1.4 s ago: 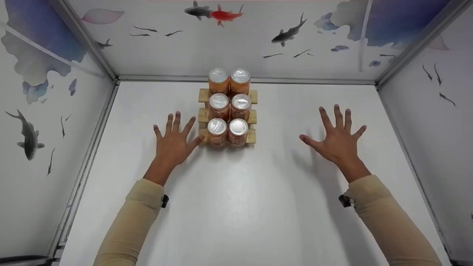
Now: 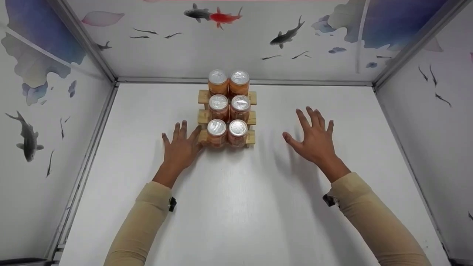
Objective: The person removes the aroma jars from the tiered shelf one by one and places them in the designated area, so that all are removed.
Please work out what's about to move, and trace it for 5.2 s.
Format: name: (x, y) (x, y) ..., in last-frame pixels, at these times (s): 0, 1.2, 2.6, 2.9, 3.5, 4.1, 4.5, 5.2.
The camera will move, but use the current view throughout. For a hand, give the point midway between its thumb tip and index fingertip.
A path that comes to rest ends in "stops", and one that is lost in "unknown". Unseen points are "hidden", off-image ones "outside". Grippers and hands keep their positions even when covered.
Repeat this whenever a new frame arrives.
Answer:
orange aroma jar with silver lid: (237, 133) (237, 133) (237, 133) (237, 133) (238, 132) (240, 133) (247, 133) (263, 130)
right hand: (294, 123) (273, 129) (246, 134) (243, 133) (240, 132) (242, 132) (249, 133) (266, 130)

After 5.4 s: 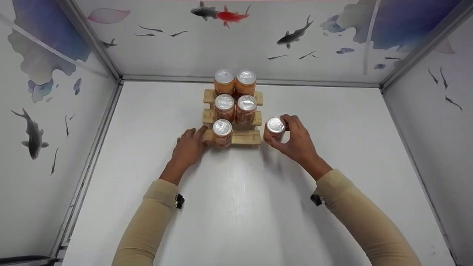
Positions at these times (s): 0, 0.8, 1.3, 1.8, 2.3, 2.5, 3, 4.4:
orange aroma jar with silver lid: (274, 129) (286, 125) stops
right hand: (277, 130) (290, 124) stops

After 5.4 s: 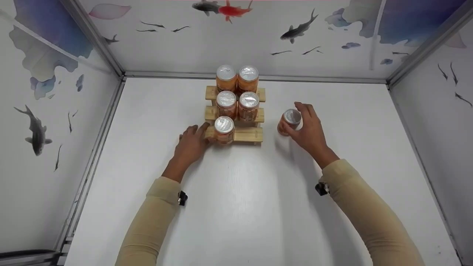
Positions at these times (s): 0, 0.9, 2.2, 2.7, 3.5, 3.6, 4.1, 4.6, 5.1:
right hand: (291, 114) (271, 122) (240, 132) (234, 132) (229, 130) (229, 130) (228, 129) (230, 130) (235, 129)

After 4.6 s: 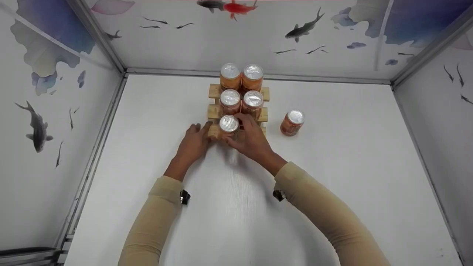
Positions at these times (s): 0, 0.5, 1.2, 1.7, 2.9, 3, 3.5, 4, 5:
orange aroma jar with silver lid: (228, 128) (234, 128) (246, 130) (259, 133) (292, 135) (295, 136) (308, 132) (312, 130) (314, 122)
right hand: (233, 129) (239, 128) (250, 130) (263, 134) (297, 136) (300, 136) (312, 132) (314, 128) (317, 121)

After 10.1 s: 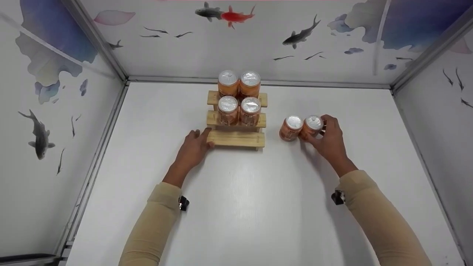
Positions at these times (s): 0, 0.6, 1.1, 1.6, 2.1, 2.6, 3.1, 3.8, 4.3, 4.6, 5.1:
orange aroma jar with silver lid: (250, 112) (250, 112) (250, 112) (250, 112) (250, 112) (250, 112) (250, 112) (251, 111) (250, 111) (252, 111) (263, 111)
right hand: (315, 127) (315, 125) (307, 119) (296, 116) (279, 114) (266, 114) (256, 113) (252, 111) (251, 110) (253, 109) (265, 109)

